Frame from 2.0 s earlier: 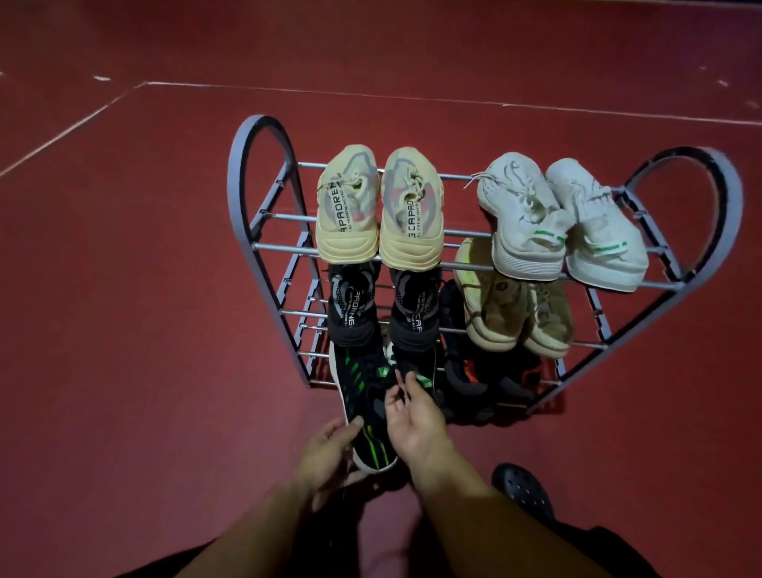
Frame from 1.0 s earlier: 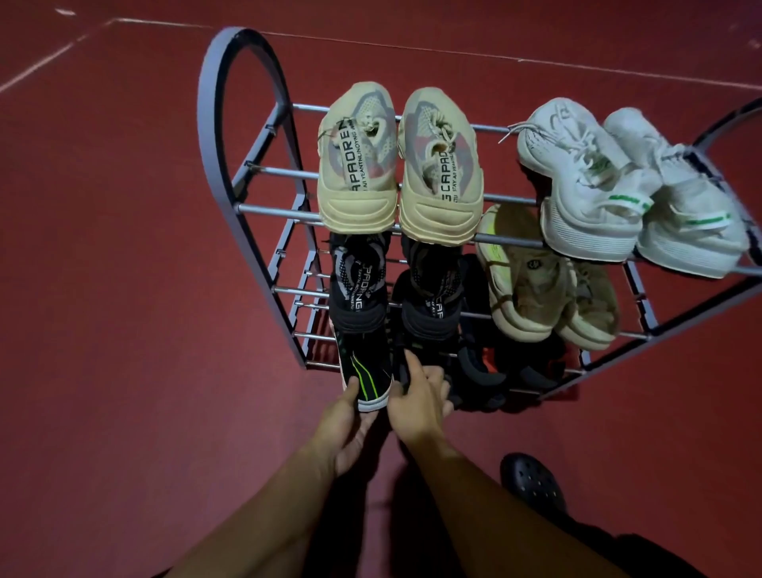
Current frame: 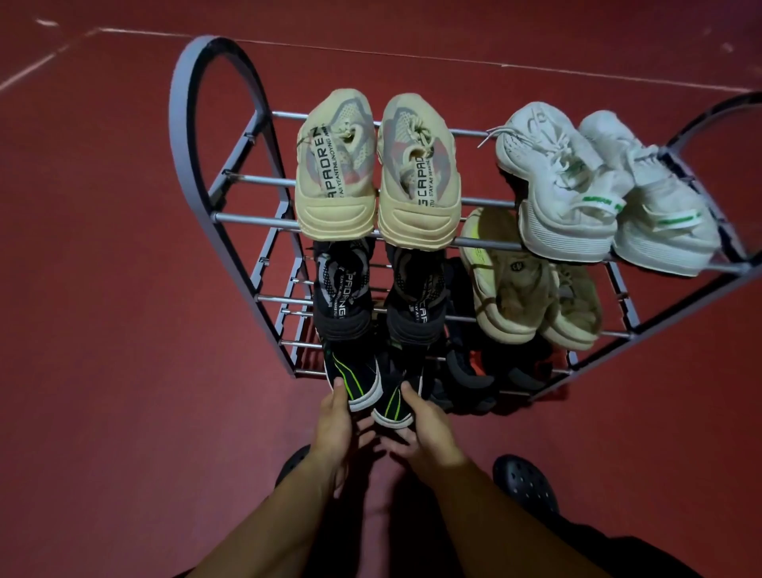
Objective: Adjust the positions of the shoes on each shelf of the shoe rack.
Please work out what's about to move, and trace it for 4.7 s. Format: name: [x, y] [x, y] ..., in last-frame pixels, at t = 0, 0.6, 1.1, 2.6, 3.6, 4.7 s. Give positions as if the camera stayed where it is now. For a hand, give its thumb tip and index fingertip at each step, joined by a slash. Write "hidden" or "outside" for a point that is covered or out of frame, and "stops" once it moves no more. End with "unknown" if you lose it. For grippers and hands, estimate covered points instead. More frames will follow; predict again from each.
black sneaker with green stripes: [355, 372] [361, 366] [340, 359] [349, 349] stops
black sneaker with green stripes: [399, 384] [416, 378] [406, 365] [402, 356] stops
white canvas shoe: hidden hidden [360, 376] [360, 376] [357, 374] [356, 429]
white canvas shoe: hidden hidden hidden [390, 379] [396, 384] [406, 435]
left hand: [343, 378]/[363, 386] [360, 386]/[370, 377] [335, 378]/[322, 363] [333, 352]/[336, 342] [372, 393]/[371, 384] [363, 482]/[365, 497]
right hand: [397, 387]/[394, 394] [417, 398]/[413, 395] [414, 378]/[406, 378] [406, 371]/[420, 361] [389, 404]/[394, 399] [406, 496]/[410, 512]

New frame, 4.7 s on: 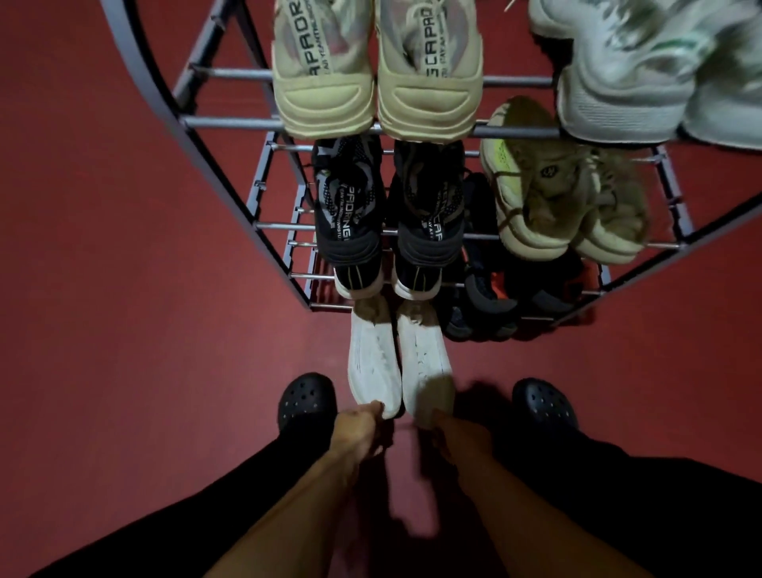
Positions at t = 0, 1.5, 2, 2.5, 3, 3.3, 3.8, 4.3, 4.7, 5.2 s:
white canvas shoe: [374, 358] [381, 408] [378, 417] [379, 418] [385, 400] [412, 382] [413, 367] [418, 379] stops
white canvas shoe: [425, 362] [427, 409] [423, 413] [428, 417] [410, 449] [396, 433] [371, 387] stops
left hand: [383, 406]/[386, 420] [390, 405]/[392, 391] [384, 411]/[388, 395] [392, 411]/[392, 396] [401, 378]/[411, 380] [370, 353]/[371, 342] [363, 385]/[348, 392] [377, 409]/[376, 409] [393, 416]/[397, 434] [387, 438]/[386, 447]
right hand: [426, 418]/[430, 432] [417, 400]/[413, 393] [412, 408]/[403, 385] [424, 406]/[411, 386] [427, 404]/[424, 411] [423, 399]/[417, 407] [419, 406]/[416, 392] [434, 393]/[433, 413] [428, 412]/[434, 426] [442, 420]/[440, 418]

